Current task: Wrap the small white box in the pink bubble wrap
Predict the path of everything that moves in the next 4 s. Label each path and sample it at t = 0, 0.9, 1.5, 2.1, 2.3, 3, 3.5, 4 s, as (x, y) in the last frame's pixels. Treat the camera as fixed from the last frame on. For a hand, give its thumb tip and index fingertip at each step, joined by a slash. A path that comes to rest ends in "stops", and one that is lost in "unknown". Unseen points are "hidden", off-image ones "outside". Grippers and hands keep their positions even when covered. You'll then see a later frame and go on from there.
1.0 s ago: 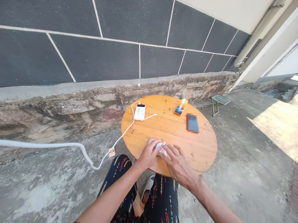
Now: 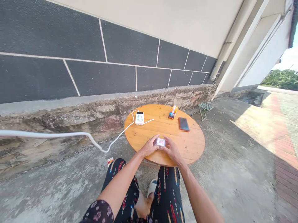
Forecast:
small white box: (161, 142) (158, 140) (159, 140) (161, 134) stops
pink bubble wrap sheet: (160, 143) (157, 142) (158, 140) (161, 135) stops
left hand: (158, 147)/(159, 135) (141, 157)/(143, 148) (154, 144)/(157, 130) (158, 137)/(163, 131) (158, 137)/(163, 132) (156, 138)/(157, 125) (157, 138)/(158, 126) (160, 137)/(157, 125)
right hand: (161, 147)/(163, 137) (166, 149)/(169, 140) (159, 144)/(162, 132) (162, 138)/(163, 128) (162, 138)/(163, 128) (163, 139)/(164, 127) (163, 139)/(164, 128) (167, 133)/(166, 128)

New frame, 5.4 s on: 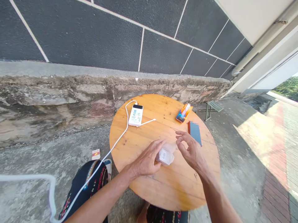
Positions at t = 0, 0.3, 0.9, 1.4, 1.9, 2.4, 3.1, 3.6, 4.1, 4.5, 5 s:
pink bubble wrap sheet: (167, 153) (168, 153) (168, 152) (164, 154) (166, 150) (166, 144) (170, 158) (166, 156) stops
left hand: (159, 162)/(166, 141) (160, 166)/(167, 143) (165, 162)/(166, 143) (167, 137)/(167, 135) (168, 135)/(164, 135) (155, 138)/(153, 139) (163, 166)/(165, 165) (153, 162)/(157, 152) (150, 158)/(151, 153) (150, 158)/(151, 153) (150, 159)/(152, 156)
right hand: (179, 141)/(178, 144) (183, 132)/(182, 135) (186, 127)/(183, 129) (174, 139)/(175, 140) (189, 147)/(187, 153) (191, 146)/(188, 147) (184, 200)/(179, 193) (182, 203)/(176, 192) (185, 203)/(179, 192) (188, 203)/(182, 192) (182, 201)/(177, 192)

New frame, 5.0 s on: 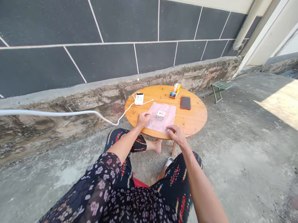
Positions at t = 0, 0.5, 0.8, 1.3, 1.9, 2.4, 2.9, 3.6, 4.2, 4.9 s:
small white box: (161, 115) (161, 115) (161, 115) (161, 115) (161, 115) (161, 113) (170, 111) (181, 111) stops
left hand: (149, 116)/(151, 115) (149, 116)/(150, 115) (149, 116)/(150, 115) (148, 116)/(150, 115) (152, 116)/(155, 110) (153, 121)/(155, 111) (153, 121)/(154, 111) (153, 117)/(155, 111) stops
right hand: (169, 130)/(167, 128) (171, 128)/(169, 126) (171, 128)/(169, 126) (171, 127)/(170, 126) (171, 117)/(171, 112) (162, 117)/(161, 107) (170, 114)/(170, 106) (166, 115)/(163, 110) (166, 118)/(166, 113) (165, 121)/(163, 117)

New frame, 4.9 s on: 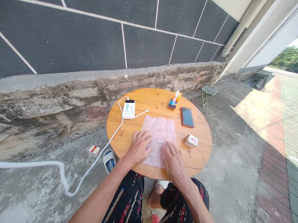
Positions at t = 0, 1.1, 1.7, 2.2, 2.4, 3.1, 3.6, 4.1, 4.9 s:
small white box: (191, 141) (190, 141) (159, 141) (160, 142) (160, 142) (160, 142) (161, 142) (163, 143) (160, 141)
pink bubble wrap sheet: (158, 140) (158, 140) (158, 140) (158, 140) (158, 140) (159, 140) (161, 143) (162, 134) (163, 133)
left hand: (152, 148)/(155, 138) (147, 153)/(151, 147) (146, 154)/(150, 146) (145, 154)/(150, 146) (143, 155)/(149, 150) (155, 159)/(159, 160) (155, 156)/(159, 158) (161, 140)/(161, 140) (160, 136)/(162, 134)
right hand: (169, 153)/(165, 145) (190, 144)/(192, 134) (165, 145)/(161, 134) (167, 151)/(164, 141) (167, 173)/(162, 170) (169, 158)/(166, 159) (165, 145)/(162, 135) (173, 147)/(173, 136) (164, 143)/(160, 142)

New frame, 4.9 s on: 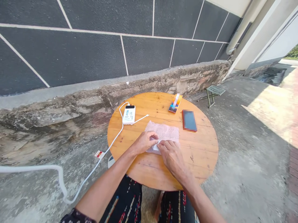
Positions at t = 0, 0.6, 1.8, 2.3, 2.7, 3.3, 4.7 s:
small white box: (157, 147) (156, 147) (159, 148) (160, 147) (161, 147) stops
left hand: (157, 141)/(159, 139) (142, 147)/(135, 142) (155, 145)/(157, 146) (158, 146)/(161, 149) (158, 147)/(157, 152) (157, 148)/(157, 152) (158, 148)/(161, 150)
right hand: (160, 148)/(157, 147) (161, 147)/(157, 146) (162, 145)/(159, 142) (163, 147)/(159, 140) (183, 150)/(185, 145) (170, 147)/(172, 150) (165, 140)/(171, 133)

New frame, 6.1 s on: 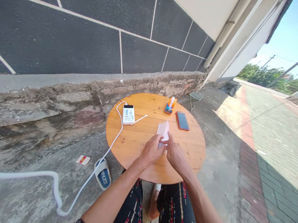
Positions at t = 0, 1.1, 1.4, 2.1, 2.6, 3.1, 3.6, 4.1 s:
left hand: (164, 146)/(164, 139) (163, 145)/(166, 144) (163, 145)/(166, 145) (163, 145)/(165, 146) (163, 147)/(167, 146) (163, 148)/(168, 146) (162, 148)/(167, 145) (157, 136)/(158, 136)
right hand: (169, 149)/(167, 133) (173, 130)/(171, 133) (167, 129)/(165, 132) (172, 142)/(168, 138) (167, 155)/(165, 141) (175, 142)/(169, 140) (168, 154)/(165, 142) (166, 153)/(163, 143)

